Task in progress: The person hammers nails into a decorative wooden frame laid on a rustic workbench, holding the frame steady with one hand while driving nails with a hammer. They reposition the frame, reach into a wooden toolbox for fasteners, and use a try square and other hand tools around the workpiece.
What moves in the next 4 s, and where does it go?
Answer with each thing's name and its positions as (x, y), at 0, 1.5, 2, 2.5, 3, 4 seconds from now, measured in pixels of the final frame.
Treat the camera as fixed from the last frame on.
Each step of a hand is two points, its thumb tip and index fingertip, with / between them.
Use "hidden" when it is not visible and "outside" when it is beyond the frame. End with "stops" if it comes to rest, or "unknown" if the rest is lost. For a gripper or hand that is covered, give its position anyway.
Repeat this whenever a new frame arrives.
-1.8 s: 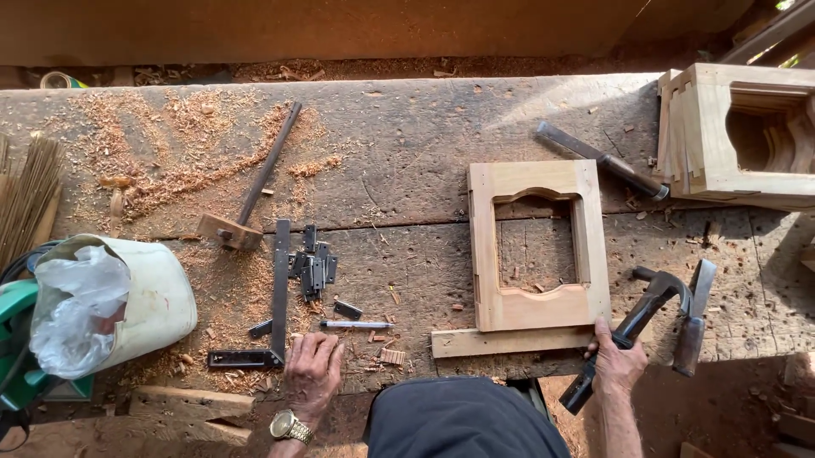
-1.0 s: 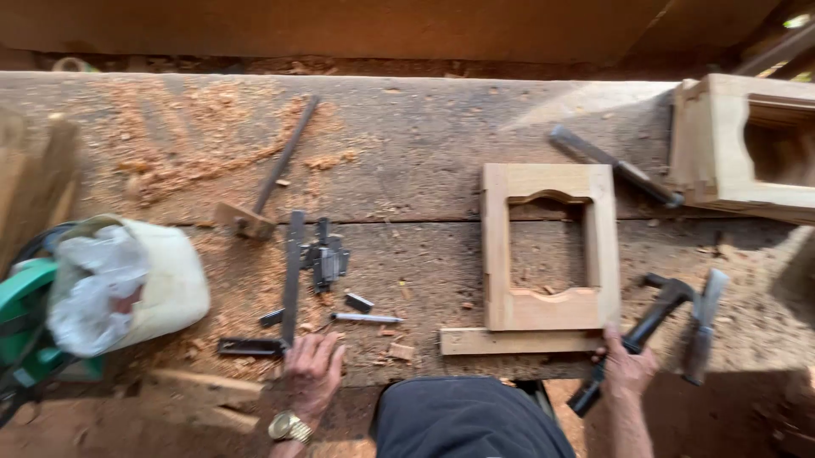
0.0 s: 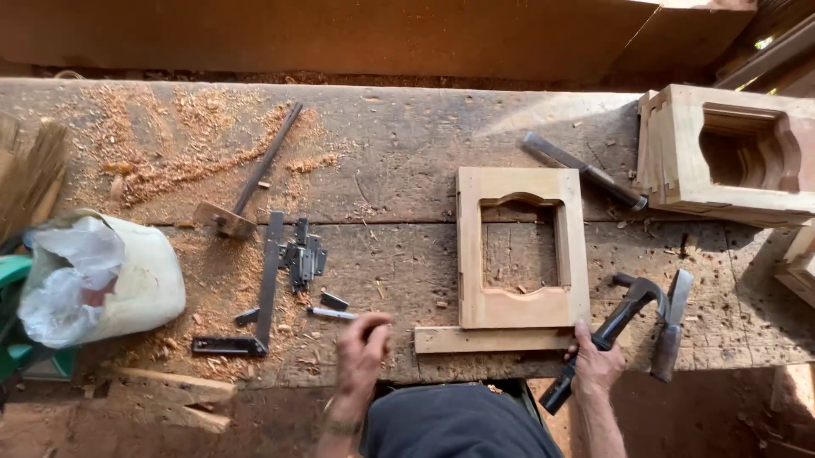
black claw hammer: (611, 327) (492, 307) (491, 303) (505, 316) (522, 315) (490, 318)
left hand: (384, 325)/(390, 319) (453, 280)/(448, 264) (454, 281)/(446, 268) (453, 297)/(432, 278) (485, 327)/(462, 313) (453, 351)/(423, 344)
right hand: (582, 323)/(592, 334) (509, 343)/(502, 309) (508, 347)/(503, 307) (522, 370)/(515, 331) (535, 362)/(537, 323) (505, 345)/(492, 313)

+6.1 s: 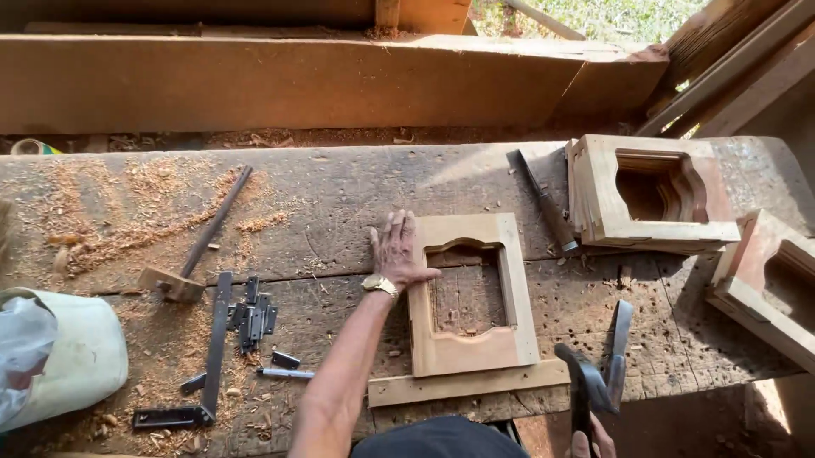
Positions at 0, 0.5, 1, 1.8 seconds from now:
black claw hammer: (581, 401) (572, 415) (580, 361) (576, 321)
decorative wooden frame: (470, 293) (497, 270) (515, 258) (505, 256)
left hand: (442, 277)/(410, 209) (462, 261)/(457, 204) (470, 235)/(472, 200) (480, 230)/(472, 201)
right hand: (579, 434)/(581, 409) (569, 444)/(574, 423) (556, 381)/(565, 397) (547, 337)/(564, 349)

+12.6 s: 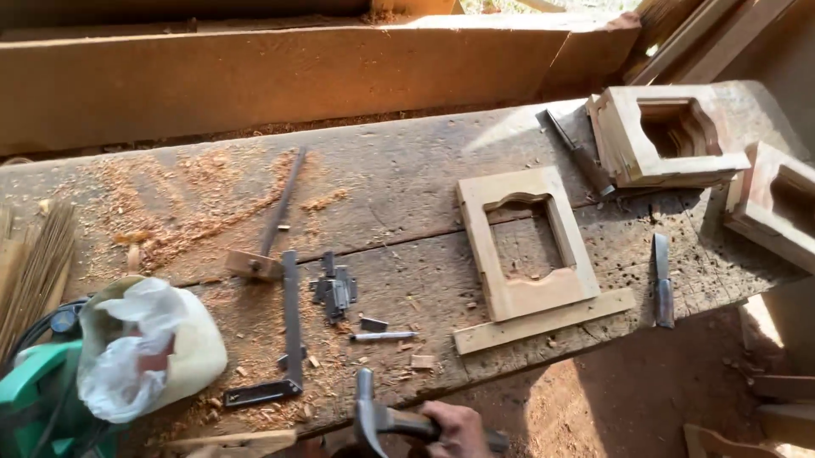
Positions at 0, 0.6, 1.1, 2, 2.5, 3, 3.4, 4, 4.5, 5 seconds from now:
black claw hammer: (407, 424) (507, 404) (448, 321) (424, 292) (418, 292) (472, 325) (566, 350) (564, 293) (533, 274) (501, 225)
small metal nail: hidden hidden hidden hidden hidden (386, 277) (394, 271) (450, 203) stops
left hand: (244, 445)/(240, 432) (387, 277)/(387, 280) (377, 302)/(380, 287) (373, 303)/(375, 283) (374, 304)/(375, 281) (383, 287)/(384, 290) (395, 285)/(388, 274) (452, 208)/(448, 202) (451, 201)/(452, 193) (452, 203)/(453, 193)
right hand: (423, 439)/(419, 429) (502, 442)/(508, 421) (449, 350)/(461, 313) (431, 324)/(429, 292) (429, 315)/(423, 285) (475, 355)/(478, 320) (569, 387)/(578, 355) (572, 325)/(577, 293) (541, 303)/(542, 271) (513, 257)/(511, 226)

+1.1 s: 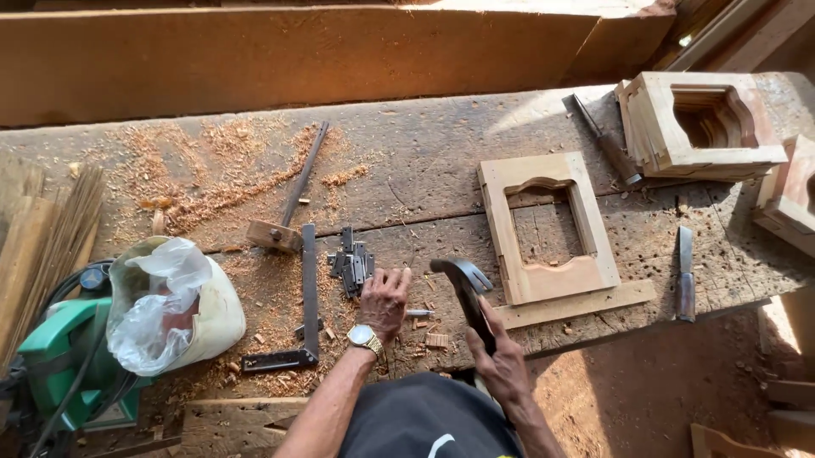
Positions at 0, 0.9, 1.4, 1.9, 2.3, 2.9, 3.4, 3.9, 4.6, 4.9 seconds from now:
black claw hammer: (471, 305) (450, 274) (443, 275) (494, 312) (588, 347) (591, 289) (560, 268) (532, 215) (527, 213) (516, 208)
small metal nail: hidden hidden hidden (410, 259) (419, 253) (481, 190) (483, 183) (482, 185) (483, 185) (478, 190)
left hand: (400, 283)/(404, 268) (396, 284)/(399, 264) (397, 284)/(400, 262) (407, 269)/(407, 272) (419, 267)/(413, 256) (482, 195)/(479, 189) (482, 189)/(483, 180) (482, 191)/(485, 181) (483, 191)/(485, 183) (478, 200)/(477, 184)
right hand: (470, 333)/(484, 298) (454, 306)/(455, 274) (452, 299)/(448, 268) (496, 342)/(501, 307) (588, 384)/(600, 353) (596, 322)/(604, 290) (566, 297)/(569, 266) (541, 248)/(542, 217) (537, 244)/(536, 213) (527, 237)/(527, 205)

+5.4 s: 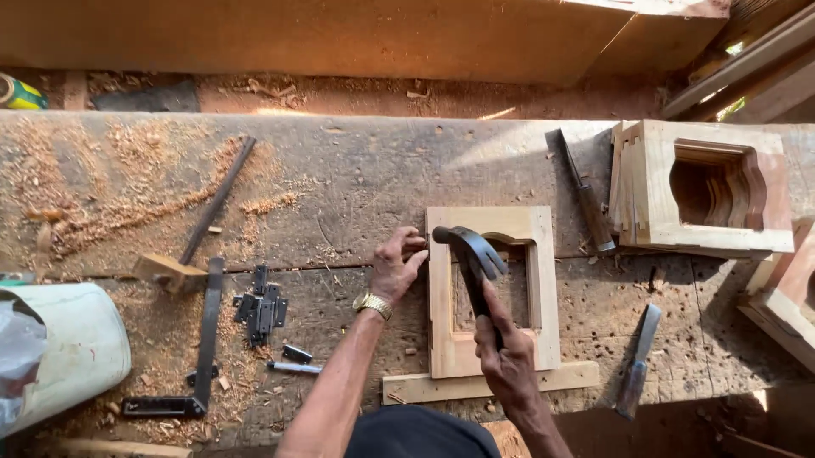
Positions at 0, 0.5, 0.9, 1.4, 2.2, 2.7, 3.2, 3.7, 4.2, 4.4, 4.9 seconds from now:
black claw hammer: (475, 280) (479, 293) (469, 289) (456, 271) (454, 280) (459, 292) (523, 326) (631, 418) (607, 355) (590, 352) (589, 365)
left hand: (423, 251)/(418, 229) (453, 292)/(422, 278) (450, 304)/(428, 291) (465, 322)/(442, 297) (452, 317)/(438, 311) (458, 324)/(439, 312) (471, 305)/(429, 278) (451, 299)/(429, 281) (464, 312)/(420, 284) (414, 308)/(410, 297) (427, 306)/(414, 281)
right hand: (480, 323)/(489, 285) (482, 336)/(490, 297) (471, 329)/(479, 293) (468, 301)/(464, 268) (460, 305)/(462, 269) (467, 323)/(470, 288) (509, 356)/(520, 338) (608, 430)/(593, 442) (595, 378)/(623, 357) (572, 360)/(596, 354) (515, 324)/(558, 312)

